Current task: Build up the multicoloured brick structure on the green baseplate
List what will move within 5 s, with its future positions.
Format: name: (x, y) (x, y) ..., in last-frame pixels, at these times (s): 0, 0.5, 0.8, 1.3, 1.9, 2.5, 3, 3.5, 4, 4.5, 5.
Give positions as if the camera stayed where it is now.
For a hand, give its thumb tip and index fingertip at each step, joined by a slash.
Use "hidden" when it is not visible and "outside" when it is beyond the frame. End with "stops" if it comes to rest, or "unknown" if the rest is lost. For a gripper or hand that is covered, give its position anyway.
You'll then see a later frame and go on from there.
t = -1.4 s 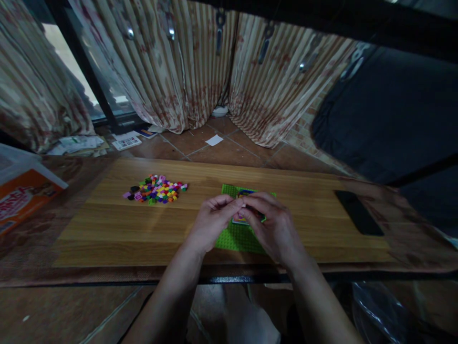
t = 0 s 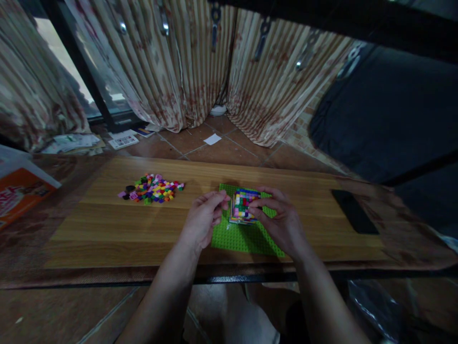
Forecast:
small orange brick: hidden hidden hidden (234, 200) (244, 204) (244, 204) (252, 200) (252, 197) (243, 203) stops
left hand: (231, 193)/(228, 202) (231, 194)/(229, 203) (231, 194)/(229, 202) (237, 201)/(238, 198) (245, 209)/(245, 208) (243, 205)/(243, 209) (244, 207)/(244, 212) (243, 207)/(243, 209) (240, 204)/(241, 204) (243, 206)/(245, 206) (243, 206)/(245, 208)
right hand: (251, 208)/(250, 207) (249, 206)/(255, 202) (249, 207)/(257, 204) (269, 193)/(270, 197) (247, 209)/(241, 203) (247, 208)/(243, 203) (256, 205)/(252, 199) (255, 200)/(251, 196) (246, 208)/(243, 207) (247, 203)/(246, 203) (247, 204)/(244, 204)

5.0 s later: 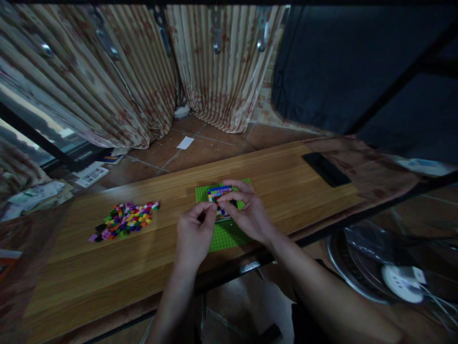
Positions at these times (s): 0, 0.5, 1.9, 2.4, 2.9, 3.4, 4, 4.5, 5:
right hand: (220, 203)/(218, 204) (221, 201)/(219, 198) (220, 199)/(218, 198) (222, 197)/(220, 194) (220, 199)/(219, 196) (221, 199)/(218, 196) (224, 193)/(220, 194) (221, 195)/(220, 194) (221, 196)/(218, 194)

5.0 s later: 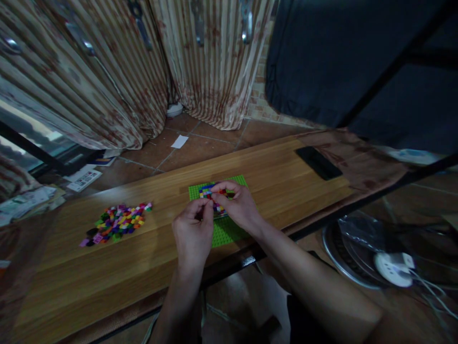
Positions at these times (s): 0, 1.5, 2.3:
left hand: (211, 203)/(212, 204) (207, 204)/(208, 204) (215, 198)/(203, 201)
right hand: (213, 194)/(210, 193) (217, 190)/(216, 189) (218, 190)/(216, 182)

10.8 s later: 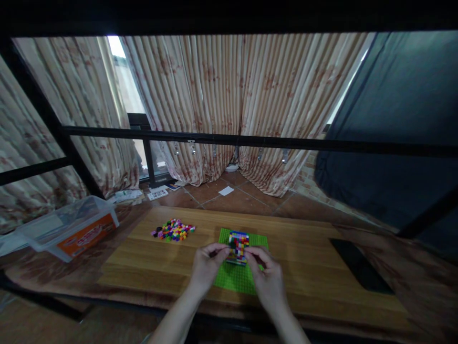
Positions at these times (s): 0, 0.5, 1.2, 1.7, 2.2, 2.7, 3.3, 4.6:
left hand: (232, 251)/(230, 252) (238, 247)/(238, 246) (237, 245)/(230, 236) (233, 240)/(231, 237) (234, 240)/(231, 235) (235, 239)/(232, 236) (218, 231)/(221, 234) (202, 235)/(219, 235)
right hand: (248, 255)/(242, 254) (258, 248)/(256, 249) (252, 247)/(250, 248) (251, 245)/(250, 247) (251, 244)/(250, 246) (250, 244)/(250, 246) (255, 241)/(254, 244) (221, 261)/(216, 263)

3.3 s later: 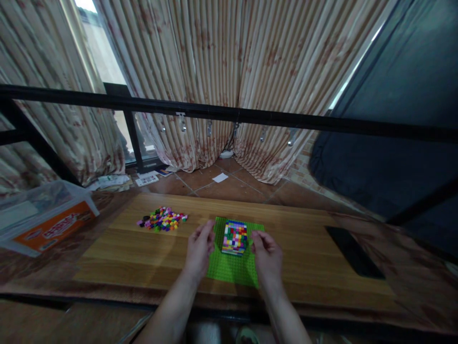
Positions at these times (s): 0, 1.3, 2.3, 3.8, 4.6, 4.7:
small magenta brick: hidden (209, 253) (228, 246) hidden hidden (232, 235)
left hand: (212, 222)/(216, 225) (194, 226)/(214, 226) (228, 250)/(230, 247) (226, 240)/(230, 238) stops
right hand: (254, 232)/(251, 235) (216, 255)/(210, 257) (231, 243)/(229, 247) (247, 238)/(246, 248) (243, 234)/(248, 230) (237, 233)/(246, 223)

